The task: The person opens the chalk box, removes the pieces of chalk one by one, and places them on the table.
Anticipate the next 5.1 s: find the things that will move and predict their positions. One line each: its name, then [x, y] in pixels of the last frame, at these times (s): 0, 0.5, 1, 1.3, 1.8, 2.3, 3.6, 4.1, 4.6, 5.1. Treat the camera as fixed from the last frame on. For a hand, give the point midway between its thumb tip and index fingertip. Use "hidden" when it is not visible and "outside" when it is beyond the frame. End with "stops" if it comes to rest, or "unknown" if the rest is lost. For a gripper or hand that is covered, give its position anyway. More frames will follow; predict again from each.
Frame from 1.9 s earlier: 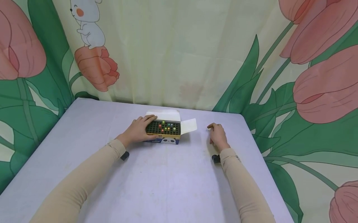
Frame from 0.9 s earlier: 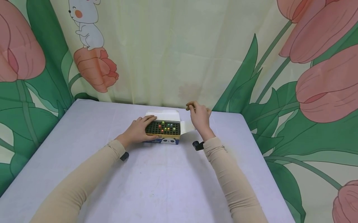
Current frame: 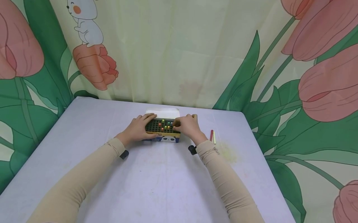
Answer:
light green chalk: [173, 127] [174, 127] [174, 127] [175, 126] [175, 124] [176, 123] [194, 114] [200, 117] [206, 120] [208, 125]
right hand: [175, 127] [175, 128] [174, 127] [176, 125] [177, 121] [179, 116] [200, 106] [207, 109] [212, 114] [213, 118]

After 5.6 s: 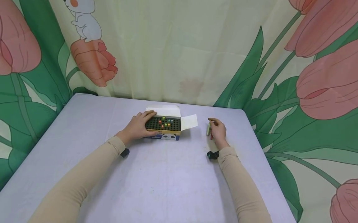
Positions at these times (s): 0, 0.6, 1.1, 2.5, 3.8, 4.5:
right hand: [212, 120] [212, 123] [212, 127] [210, 116] [175, 115] [172, 120]

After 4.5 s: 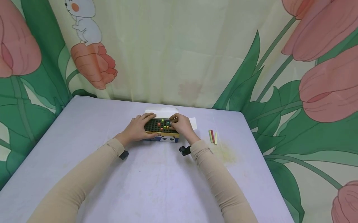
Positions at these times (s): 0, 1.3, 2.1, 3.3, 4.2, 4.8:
blue chalk: [171, 123] [171, 120] [173, 115] [205, 115] [209, 132] [197, 133]
right hand: [172, 122] [171, 114] [176, 106] [213, 107] [211, 125] [211, 122]

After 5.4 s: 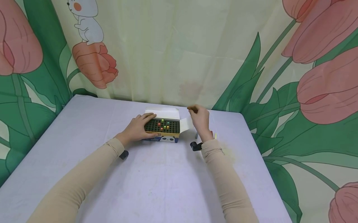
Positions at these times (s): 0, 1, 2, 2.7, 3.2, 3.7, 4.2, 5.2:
dark green chalk: [168, 123] [168, 123] [168, 122] [169, 122] [169, 121] [172, 119] [175, 119] [191, 121]
right hand: [191, 109] [170, 124] [170, 121] [170, 119] [172, 115] [177, 113] [180, 111] [196, 114]

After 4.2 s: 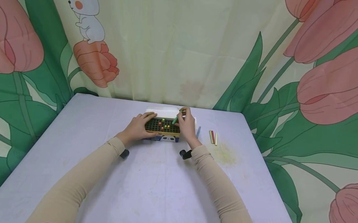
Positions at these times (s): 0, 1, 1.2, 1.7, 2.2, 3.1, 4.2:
dark green chalk: [176, 118] [192, 121] [195, 122] [202, 128] [201, 133] stops
right hand: [181, 111] [196, 113] [200, 115] [207, 121] [205, 126] [206, 119] [177, 112]

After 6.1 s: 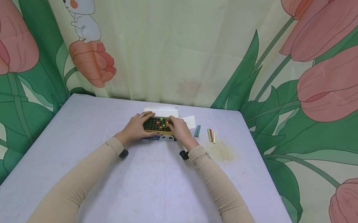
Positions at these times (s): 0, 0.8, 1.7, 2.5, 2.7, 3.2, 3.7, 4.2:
orange-yellow chalk: [167, 125] [169, 120] [178, 116] [195, 119] [200, 120] [203, 130] stops
right hand: [168, 124] [171, 115] [180, 109] [200, 111] [205, 115] [206, 125] [200, 107] [166, 123]

